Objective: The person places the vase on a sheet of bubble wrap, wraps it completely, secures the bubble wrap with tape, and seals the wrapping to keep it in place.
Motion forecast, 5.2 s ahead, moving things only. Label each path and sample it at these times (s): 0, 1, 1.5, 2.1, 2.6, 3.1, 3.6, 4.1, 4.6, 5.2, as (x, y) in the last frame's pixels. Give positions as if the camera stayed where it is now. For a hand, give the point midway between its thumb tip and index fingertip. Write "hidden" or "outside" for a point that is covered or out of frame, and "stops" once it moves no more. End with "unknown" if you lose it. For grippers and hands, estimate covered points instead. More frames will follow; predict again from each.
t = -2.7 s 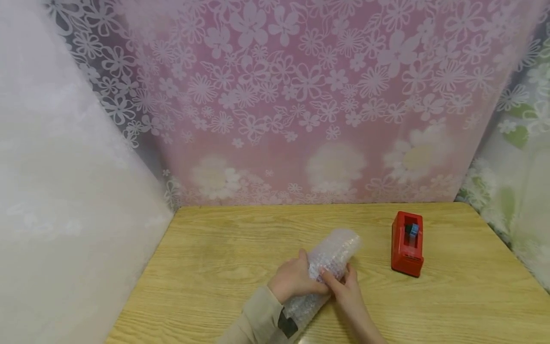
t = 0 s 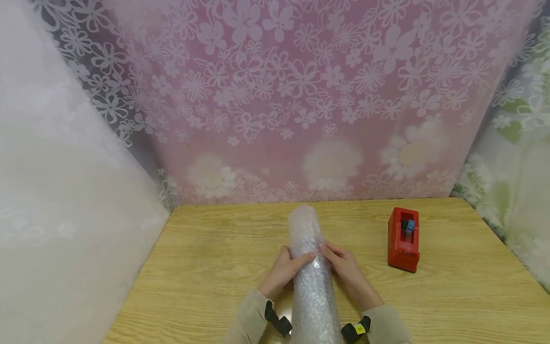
left hand: (312, 251) (312, 250) (312, 250) (313, 251) (310, 241) (316, 241) (320, 244) stops
right hand: (325, 243) (410, 241) (412, 245) (415, 245) (418, 246) (418, 246) (417, 246) (418, 246) stops

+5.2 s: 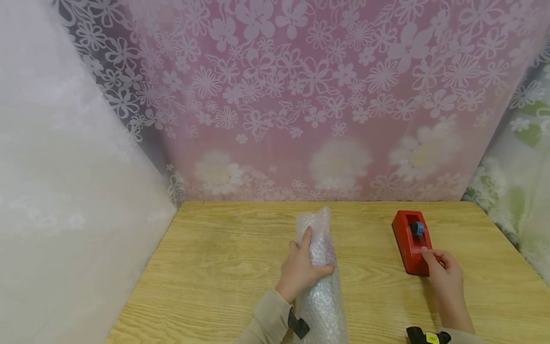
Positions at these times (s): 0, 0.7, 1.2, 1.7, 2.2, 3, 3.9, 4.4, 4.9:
right hand: (428, 245) (431, 242) (433, 242) (445, 245) (439, 251) (432, 259) (430, 269) (433, 269) (435, 269)

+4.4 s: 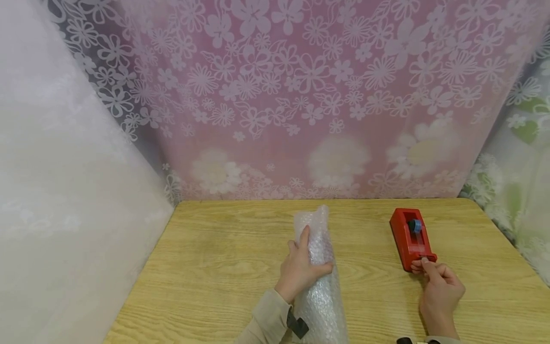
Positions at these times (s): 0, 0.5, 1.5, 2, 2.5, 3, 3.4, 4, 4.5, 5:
right hand: (430, 263) (431, 263) (393, 251) (361, 243) (343, 243) (329, 248) (326, 250) (327, 252) (332, 253) (334, 252)

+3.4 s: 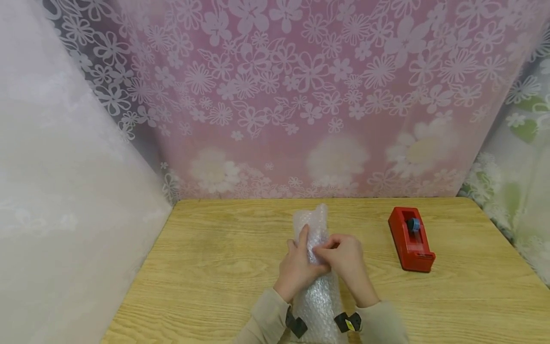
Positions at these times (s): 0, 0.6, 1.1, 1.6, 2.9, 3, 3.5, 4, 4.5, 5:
left hand: (323, 243) (323, 243) (323, 242) (323, 242) (317, 233) stops
right hand: (324, 250) (325, 252) (330, 253) (332, 252) (335, 253) (336, 254) (338, 255) (339, 255) (339, 255) (335, 246)

